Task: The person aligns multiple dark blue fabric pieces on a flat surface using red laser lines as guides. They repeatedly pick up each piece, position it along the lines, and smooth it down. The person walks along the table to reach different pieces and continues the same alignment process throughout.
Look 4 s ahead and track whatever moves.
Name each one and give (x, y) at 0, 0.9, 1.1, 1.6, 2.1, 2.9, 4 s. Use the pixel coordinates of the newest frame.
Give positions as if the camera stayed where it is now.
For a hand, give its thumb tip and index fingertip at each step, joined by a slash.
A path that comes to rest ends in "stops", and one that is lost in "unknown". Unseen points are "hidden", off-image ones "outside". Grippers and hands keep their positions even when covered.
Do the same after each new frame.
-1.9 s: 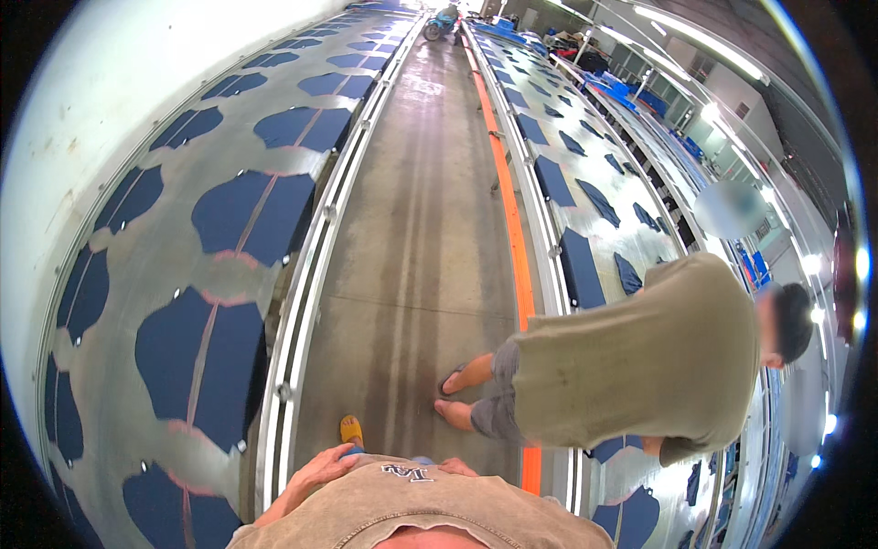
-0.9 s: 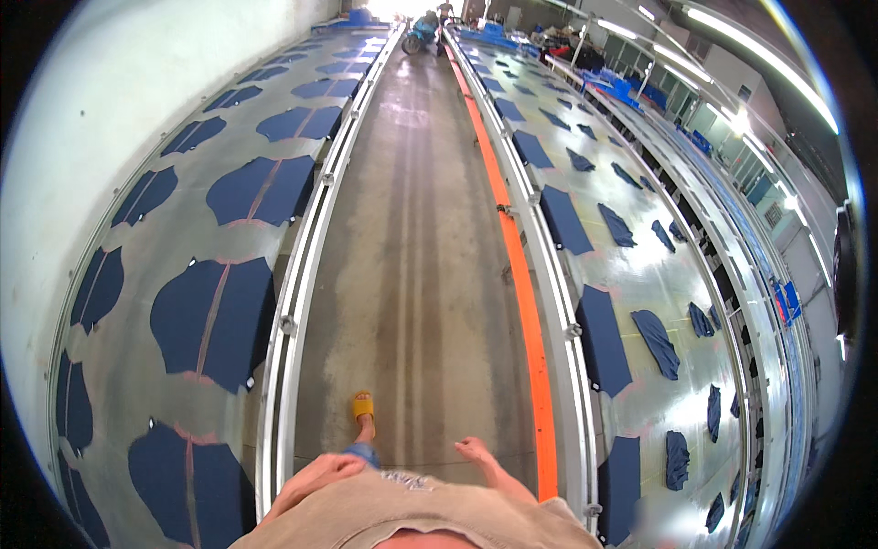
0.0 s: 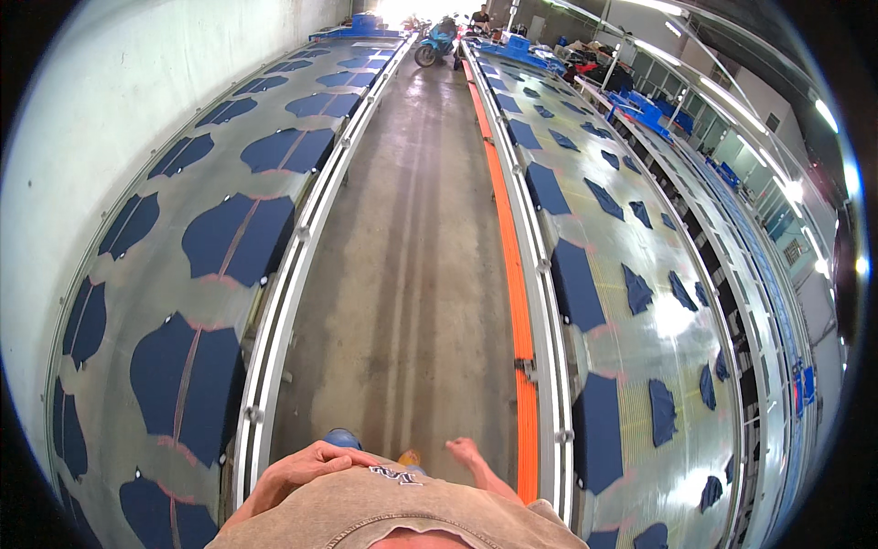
left hand: (352, 457)/(371, 465) (403, 138)/(417, 165) (423, 114)/(433, 134) (420, 95)/(424, 99) (412, 116)/(408, 123) (404, 108)/(401, 112) (412, 81)/(411, 82)
right hand: (444, 444)/(450, 447) (441, 319)/(447, 328) (453, 261)/(457, 270) (458, 195)/(462, 203) (454, 181)/(456, 189) (454, 116)/(456, 122) (450, 60)/(450, 64)

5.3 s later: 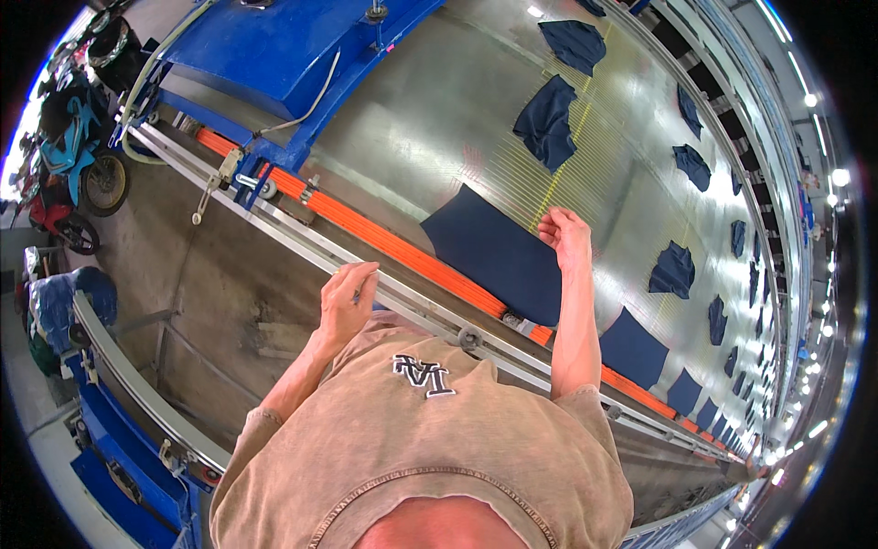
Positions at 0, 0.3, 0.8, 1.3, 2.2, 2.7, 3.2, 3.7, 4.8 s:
dark blue sleeve-shaped fabric piece with white tag: (547, 124) (547, 124) (547, 119) (545, 118) (547, 177) (546, 187) (544, 189) (526, 184) (512, 228)
left hand: (371, 277)/(373, 266) (386, 260)/(387, 249) (396, 249)/(397, 240) (446, 252)/(446, 244) (513, 207)/(512, 214) (508, 234)/(506, 242) (508, 227)/(497, 219) (530, 198)/(531, 192) (434, 208)/(438, 214)
right hand: (552, 208)/(549, 208) (549, 185)/(547, 183) (544, 169)/(546, 167) (541, 158)/(544, 160) (512, 238)/(514, 244) (504, 261)/(491, 260) (501, 263)/(499, 267) (503, 271)/(505, 276) (554, 293)/(553, 297)

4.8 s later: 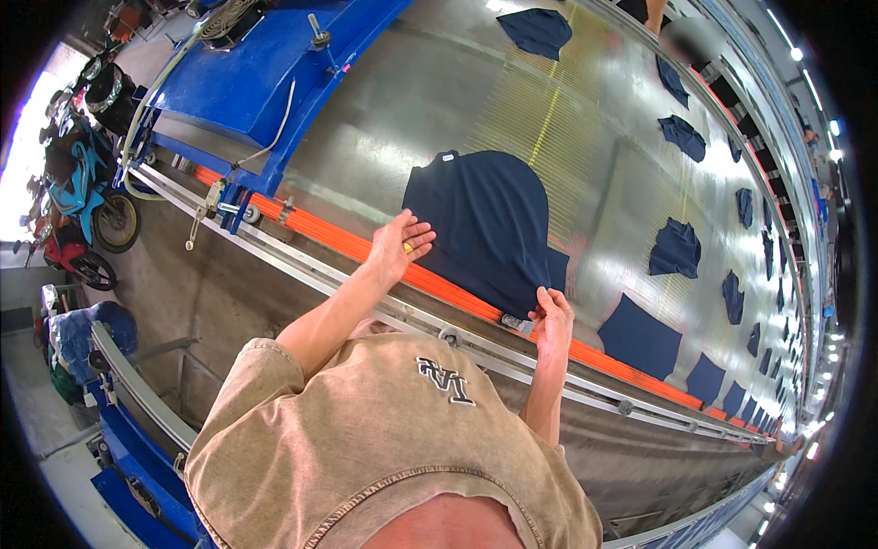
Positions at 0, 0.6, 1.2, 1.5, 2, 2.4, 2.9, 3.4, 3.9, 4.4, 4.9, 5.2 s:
dark blue sleeve-shaped fabric piece with white tag: (483, 224) (481, 222) (490, 217) (484, 220) (482, 228) (494, 237) (529, 192) (552, 107) (527, 135) (526, 138) (518, 153) (519, 158)
left hand: (408, 215)/(415, 220) (406, 218)/(394, 221) (415, 205)/(418, 209) (405, 208)/(404, 211) (386, 224)/(387, 230) (384, 223)/(382, 230) (437, 108)/(436, 117) (463, 63)/(462, 68) (444, 124)/(444, 129) (447, 128)/(445, 134) (435, 153)/(432, 159) (430, 163)/(428, 168)
right hand: (542, 286)/(542, 291) (531, 293)/(532, 296) (562, 284)/(560, 289) (551, 296)/(552, 295) (541, 305)/(539, 306) (571, 309)/(569, 307) (635, 223)/(631, 221) (641, 165)/(639, 165) (600, 200)/(597, 201) (601, 198)/(598, 202) (587, 226)/(585, 229) (583, 232)/(582, 235)

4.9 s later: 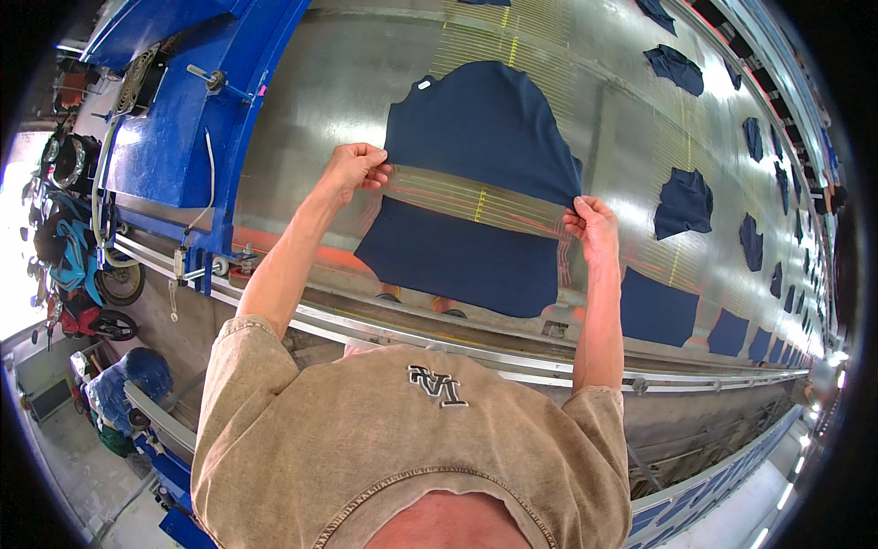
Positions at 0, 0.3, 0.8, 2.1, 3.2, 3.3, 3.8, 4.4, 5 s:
dark blue sleeve-shaped fabric piece with white tag: (480, 128) (482, 133) (481, 142) (478, 145) (485, 146) (484, 146) (483, 146) (498, 109) (512, 43)
left hand: (384, 151)/(384, 158) (382, 163)/(382, 169) (383, 171)/(382, 178) (385, 180)/(381, 187) (382, 178)/(377, 182) (382, 179)/(378, 182) (384, 180)/(379, 184) (394, 68)/(402, 77) outside/(392, 2)
right hand: (576, 197)/(576, 199) (573, 203)/(572, 206) (571, 216)/(570, 219) (560, 224)/(560, 229) (562, 223)/(560, 228) (562, 223)/(561, 228) (569, 225)/(568, 230) (604, 130)/(602, 135) (644, 77)/(645, 81)

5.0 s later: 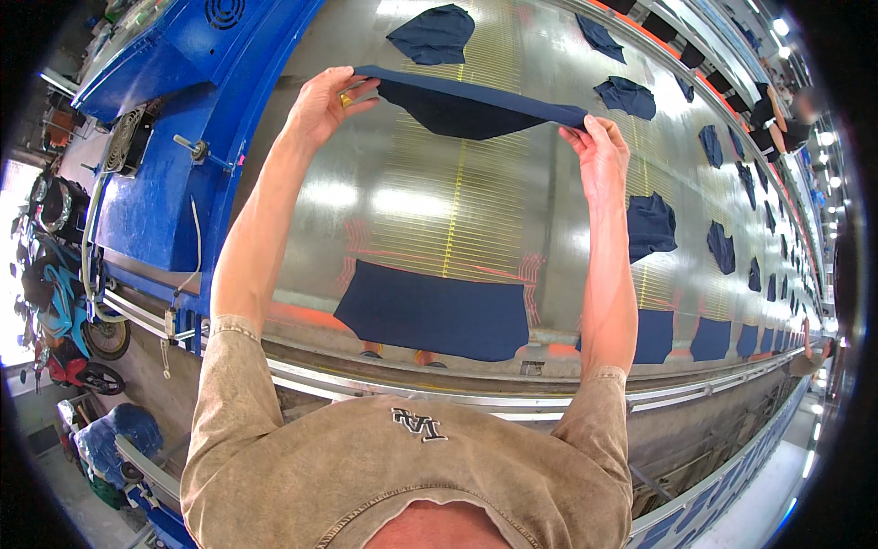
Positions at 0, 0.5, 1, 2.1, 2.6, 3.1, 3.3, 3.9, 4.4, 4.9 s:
dark blue sleeve-shaped fabric piece with white tag: (464, 106) (474, 76) (464, 117) (452, 190) (451, 197) (448, 201) stops
left hand: (348, 69)/(355, 74) (362, 27)/(377, 29) (355, 105)/(363, 108) (355, 214)/(357, 217) (357, 228)/(353, 235) (356, 237)/(351, 243) (356, 239)/(351, 244) (355, 241)/(351, 248) stops
right hand: (589, 118)/(590, 121) (589, 71)/(592, 75) (577, 145)/(579, 149) (546, 244)/(546, 248) (540, 258)/(540, 263) (536, 263)/(535, 268) stops

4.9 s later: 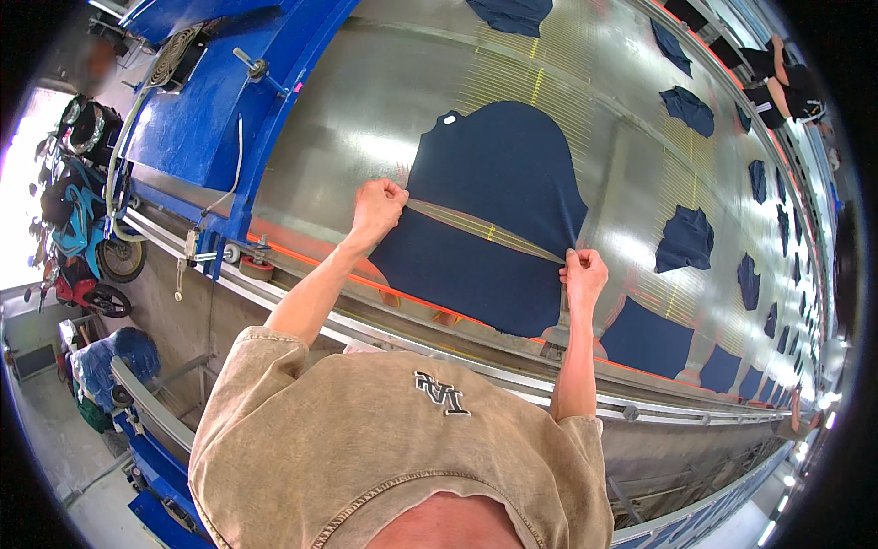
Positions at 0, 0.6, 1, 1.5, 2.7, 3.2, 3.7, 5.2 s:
right hand: (572, 249)/(571, 256) (570, 249)/(570, 257) (567, 252)/(568, 257) (597, 220)/(597, 220) (592, 210)/(592, 212) stops

